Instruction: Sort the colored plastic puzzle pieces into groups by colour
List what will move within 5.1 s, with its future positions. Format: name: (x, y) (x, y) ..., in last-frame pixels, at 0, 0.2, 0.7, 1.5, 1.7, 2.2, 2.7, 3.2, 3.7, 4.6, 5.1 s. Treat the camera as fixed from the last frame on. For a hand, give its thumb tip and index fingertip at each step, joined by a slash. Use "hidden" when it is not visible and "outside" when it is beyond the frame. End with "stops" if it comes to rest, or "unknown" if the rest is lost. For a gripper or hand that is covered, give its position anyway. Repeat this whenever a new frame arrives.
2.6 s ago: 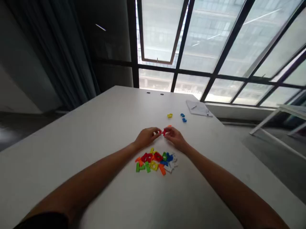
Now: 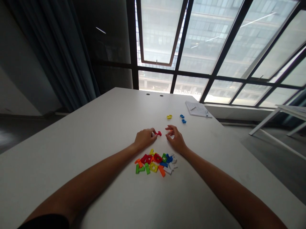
small red puzzle piece: (159, 134) (156, 128) (152, 115) stops
small yellow puzzle piece: (152, 152) (152, 152) (152, 152) (159, 142) (160, 136) (160, 135) (159, 135) (177, 128) (176, 122) (172, 117) (172, 117)
red puzzle piece with a hole: (157, 158) (157, 158) (157, 158) (157, 158) (157, 158) (157, 158) (157, 158) (157, 158) (157, 158) (156, 151) (158, 143)
left hand: (157, 135)/(155, 134) (154, 129)/(152, 128) (152, 117)/(149, 116) (152, 138)/(154, 132) (158, 141)/(158, 134) (159, 141)/(159, 134) (159, 141)/(155, 135) (157, 139)/(157, 135) (158, 140)/(158, 136) (159, 152)/(161, 147) (159, 141)/(157, 144)
right hand: (167, 135)/(168, 127) (167, 136)/(166, 128) (166, 137)/(162, 136) (159, 140)/(158, 139) (162, 137)/(162, 135) (163, 137)/(162, 134) (161, 138)/(161, 137) (179, 130)/(179, 128) (176, 126)/(175, 124) (174, 128)/(172, 129) (162, 147)/(157, 140)

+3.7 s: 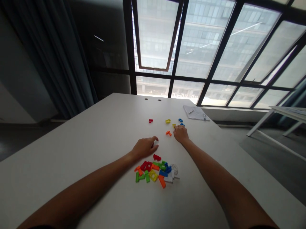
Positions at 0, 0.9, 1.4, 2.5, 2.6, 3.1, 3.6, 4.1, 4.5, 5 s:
red puzzle piece with a hole: (157, 158) (156, 158) (158, 149) (160, 144) (160, 144) (152, 135) (151, 125) stops
blue branched puzzle piece: (168, 169) (168, 169) (168, 169) (168, 169) (168, 169) (168, 169) (168, 169) (170, 168) (168, 156) (160, 145)
left hand: (157, 145)/(158, 142) (159, 158)/(160, 153) (159, 147)/(157, 150) (158, 147)/(158, 143) (158, 148)/(158, 142) (151, 137)/(149, 136) (150, 128)/(150, 128) (150, 139)/(152, 136) (155, 148)/(159, 144) (160, 149)/(159, 146)
right hand: (175, 130)/(174, 128) (173, 132)/(171, 134) (162, 153)/(157, 146) (163, 147)/(162, 136) (164, 148)/(162, 136) (162, 149)/(159, 144) (162, 151)/(159, 150) (167, 168)/(161, 164) (166, 153)/(163, 151) (162, 148)/(163, 145)

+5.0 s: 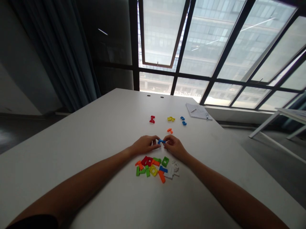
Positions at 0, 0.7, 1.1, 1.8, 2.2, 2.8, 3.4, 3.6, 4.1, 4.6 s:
blue branched puzzle piece: (161, 141) (161, 140) (161, 141) (187, 129) (188, 125) stops
green puzzle piece with a hole: (165, 162) (165, 162) (165, 162) (165, 162) (165, 162) (165, 162) (165, 144) (163, 141) (161, 139) (161, 139)
right hand: (163, 144)/(164, 141) (164, 143)/(163, 139) (165, 143)/(163, 140) (188, 132)/(188, 131) (188, 129)/(188, 126) (177, 136)/(174, 136) (164, 141)/(163, 141) (164, 139)/(164, 138) (164, 142)/(166, 141) (165, 142)/(163, 138)

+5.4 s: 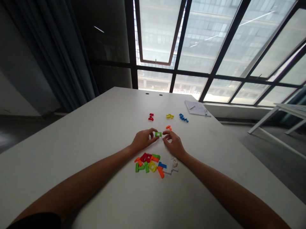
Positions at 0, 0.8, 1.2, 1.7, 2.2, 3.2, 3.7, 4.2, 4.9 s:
green puzzle piece with a hole: (158, 134) (148, 126) (151, 126) stops
narrow green puzzle piece: (156, 156) (154, 155) (154, 153) (158, 141) (158, 141) (152, 132) stops
small orange puzzle piece: (154, 159) (154, 159) (154, 159) (154, 159) (154, 159) (154, 159) (154, 159) (157, 144) (160, 141)
left hand: (158, 137)/(157, 133) (148, 131)/(146, 122) (149, 132)/(150, 123) (156, 145)/(157, 140) (155, 143)/(156, 140) (152, 138)/(152, 135) (152, 140)/(153, 137) (153, 144)/(156, 140) (156, 144)/(157, 139)
right hand: (165, 139)/(163, 134) (157, 156)/(156, 155) (157, 157)/(155, 153) (162, 144)/(160, 137) (162, 143)/(161, 136) (162, 145)/(159, 145) (157, 163)/(156, 158) (161, 144)/(160, 143) (163, 143)/(162, 140)

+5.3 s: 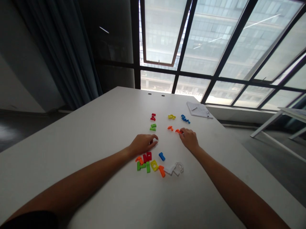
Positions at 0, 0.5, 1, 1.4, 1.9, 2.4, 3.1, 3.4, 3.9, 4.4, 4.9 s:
blue oblong puzzle piece: (162, 156) (162, 156) (162, 147) (162, 143) (162, 143) (190, 127) (188, 122) stops
yellow puzzle piece with a hole: (154, 165) (154, 165) (154, 165) (154, 165) (154, 165) (154, 165) (154, 165) (154, 165) (161, 141) (158, 141) (159, 143)
left hand: (157, 142)/(157, 140) (157, 143)/(157, 141) (157, 143)/(158, 142) (159, 144)/(159, 142) (159, 145)/(159, 141) (157, 144)/(160, 138) (158, 145)/(159, 144) (158, 145)/(159, 144) (159, 149)/(161, 142) (159, 145)/(158, 140) (159, 146)/(158, 141)
right hand: (180, 133)/(180, 132) (179, 134)/(177, 125) (163, 149)/(161, 145) (163, 146)/(162, 142) (165, 146)/(162, 142) (190, 128)/(190, 128) (176, 138)/(175, 139) (157, 166)/(156, 160) (161, 144)/(163, 139) (161, 147)/(160, 141) (162, 146)/(163, 139)

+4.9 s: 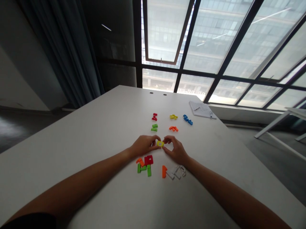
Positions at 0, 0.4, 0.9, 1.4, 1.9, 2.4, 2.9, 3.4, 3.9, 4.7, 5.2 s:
yellow puzzle piece with a hole: (160, 144) (160, 144) (181, 128) (177, 118) stops
long orange puzzle piece: (164, 171) (164, 171) (164, 171) (164, 171) (164, 171) (162, 153) (162, 143) (162, 141) (163, 142) (166, 145) (171, 136)
left hand: (161, 147)/(160, 141) (161, 147)/(159, 142) (160, 143)/(160, 136) (160, 145)/(162, 142) (158, 140)/(161, 140) (159, 143)/(161, 141) (160, 143)/(161, 140) (160, 144)/(158, 142) (161, 145)/(158, 143) (163, 150)/(163, 147) (161, 147)/(162, 147)
right hand: (164, 147)/(165, 140) (164, 148)/(163, 140) (182, 131)/(182, 129) (180, 121)/(179, 117) (172, 149)/(168, 149) (165, 153)/(163, 152) (164, 145)/(164, 144) (164, 146)/(164, 140) (165, 143)/(164, 140) (167, 142)/(165, 142) (174, 138)/(172, 137)

